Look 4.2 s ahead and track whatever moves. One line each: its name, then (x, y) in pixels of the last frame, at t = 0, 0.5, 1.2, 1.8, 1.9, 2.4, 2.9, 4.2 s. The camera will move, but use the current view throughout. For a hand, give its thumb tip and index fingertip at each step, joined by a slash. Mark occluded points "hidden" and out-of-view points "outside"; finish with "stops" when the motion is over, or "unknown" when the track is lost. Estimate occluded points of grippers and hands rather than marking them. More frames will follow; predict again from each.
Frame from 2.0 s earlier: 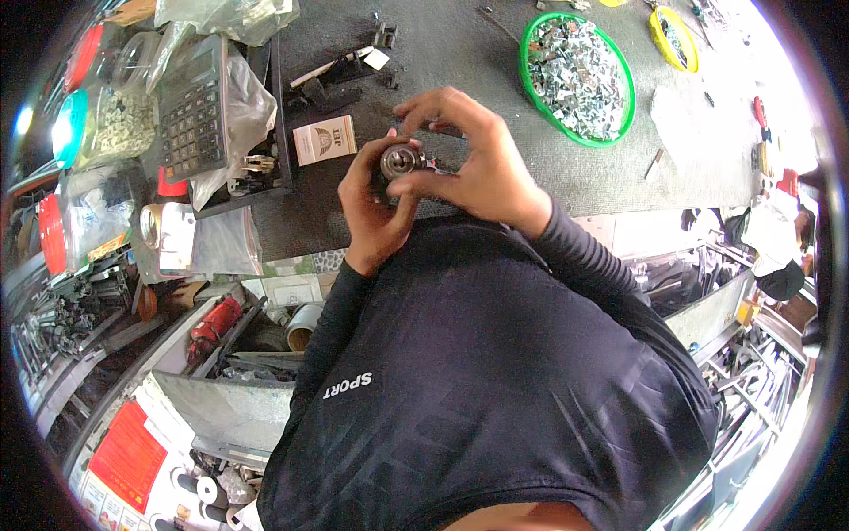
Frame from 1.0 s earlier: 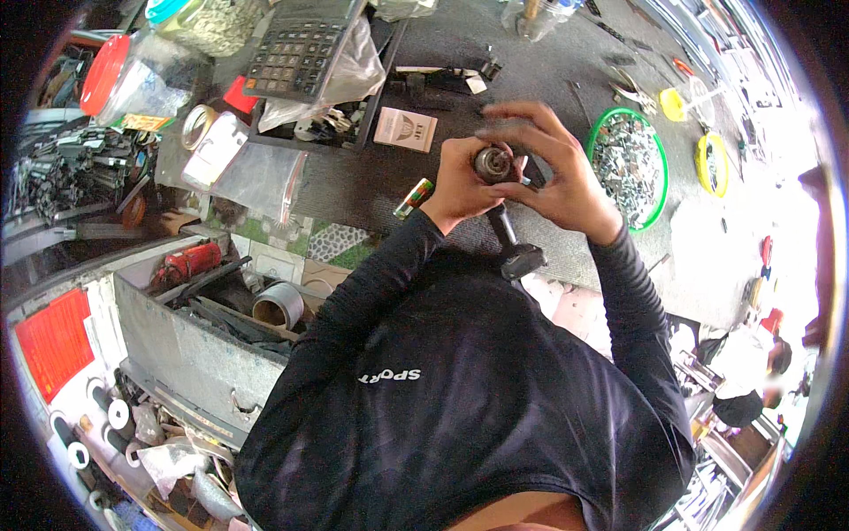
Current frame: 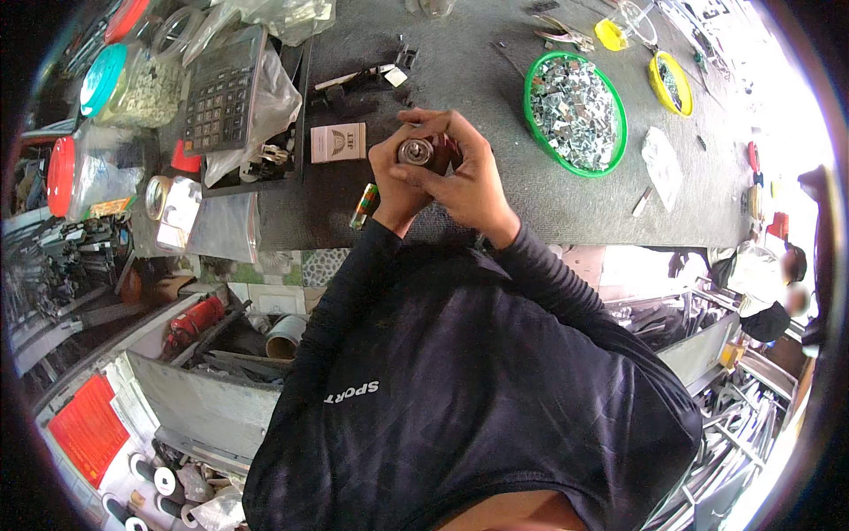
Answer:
left hand: (445, 144)/(435, 135) (441, 148)/(428, 142) (388, 173)/(421, 136) (403, 164)/(428, 137) (405, 154)/(430, 136) (393, 154)/(426, 134) (377, 147)/(420, 138) (389, 158)/(426, 141)
right hand: (399, 172)/(406, 130) (417, 174)/(407, 128) (416, 179)/(412, 126) (419, 178)/(420, 137) (421, 172)/(424, 125) (420, 176)/(422, 122) (417, 179)/(421, 139) (417, 181)/(416, 137)

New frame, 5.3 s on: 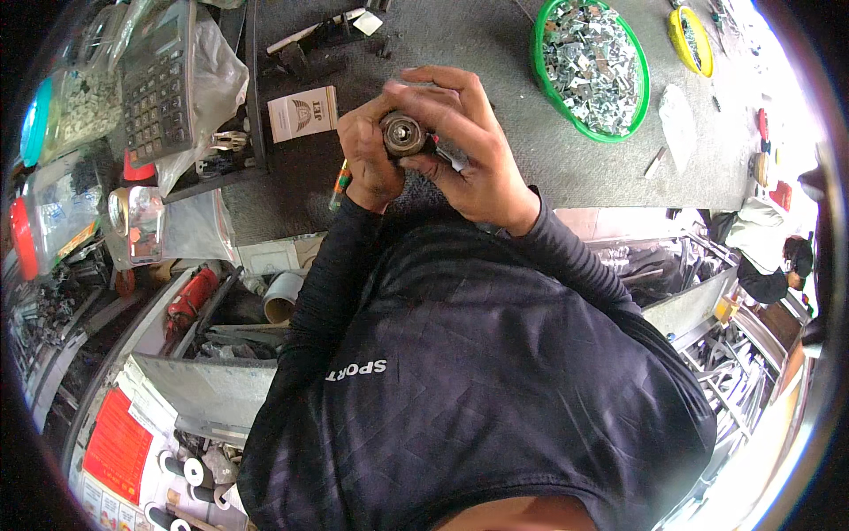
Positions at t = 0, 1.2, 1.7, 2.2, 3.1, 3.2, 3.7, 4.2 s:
cordless drill with metal chuck: (402, 134) (402, 149) (407, 152) (403, 145) (401, 140) stops
left hand: (354, 125)/(421, 111) (370, 152)/(420, 129) (371, 144)/(425, 130) (376, 204)/(351, 127) (419, 213)/(362, 125) (420, 206)/(369, 114) (410, 205)/(375, 116) (403, 204)/(369, 120)
right hand: (411, 161)/(395, 97) (403, 173)/(405, 115) (403, 171)/(400, 116) (404, 170)/(395, 106) (396, 173)/(428, 102) (397, 167)/(424, 90) (395, 172)/(419, 92) (396, 169)/(430, 113)

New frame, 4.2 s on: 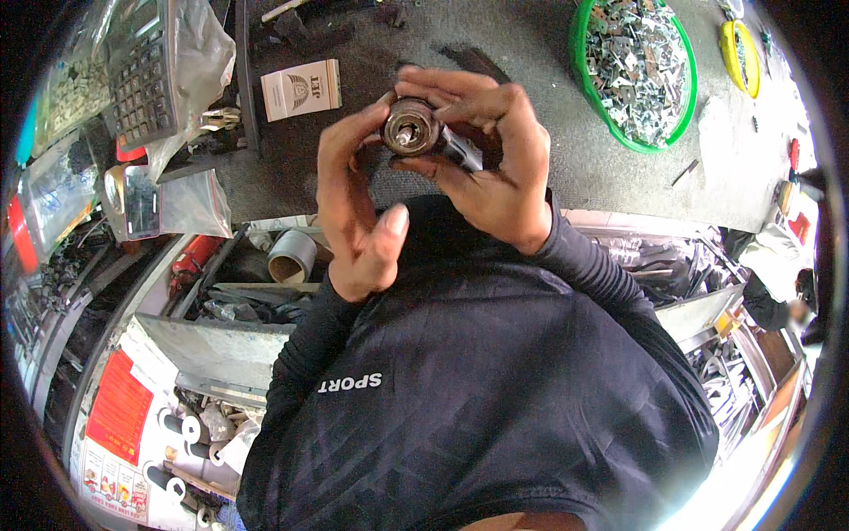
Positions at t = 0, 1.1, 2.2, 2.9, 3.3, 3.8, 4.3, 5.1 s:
cordless drill with metal chuck: (411, 130) (413, 110) (403, 118) (407, 122) (403, 120) (417, 113) (412, 110) (430, 101)
short black metal profile piece: (460, 149) (464, 129) (457, 135) (461, 135) (459, 133) (477, 123) (462, 135) (477, 110)
left hand: (402, 211)/(370, 106) (408, 140)/(391, 56) (397, 167)/(407, 85) (393, 165)/(413, 87) (362, 146)/(400, 78) (467, 146)/(456, 99) (466, 116)/(465, 95) (474, 104)/(466, 93)
right hand: (399, 164)/(443, 104) (409, 146)/(427, 90) (403, 156)/(419, 96) (407, 156)/(415, 96) (403, 157)/(415, 96) (463, 148)/(418, 94) (412, 139)/(367, 97) (417, 133)/(414, 76)

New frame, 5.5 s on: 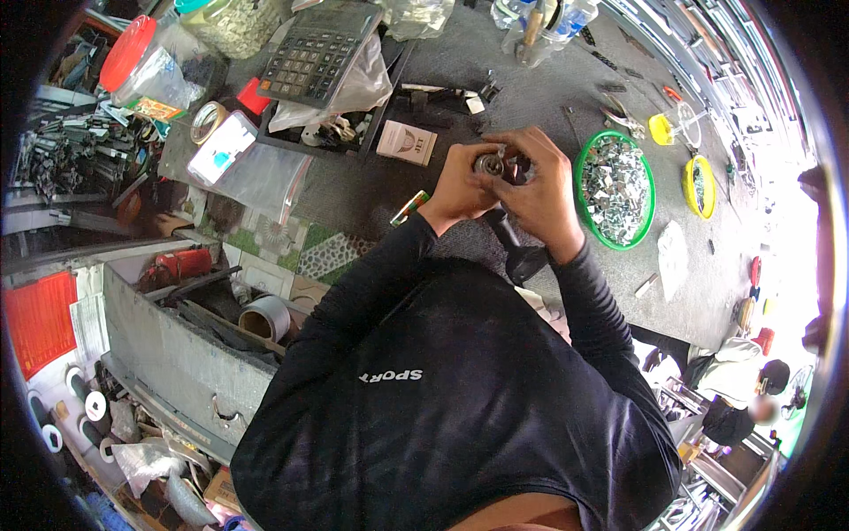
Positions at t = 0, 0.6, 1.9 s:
cordless drill with metal chuck: (490, 167) (529, 172) (513, 198)
short black metal profile piece: (523, 170) (568, 191) (563, 216)
left hand: (512, 185)/(513, 170) (530, 180)/(523, 167) (520, 206)/(517, 169)
right hand: (479, 183)/(492, 149) (534, 203)/(554, 190) (516, 227)/(531, 190)

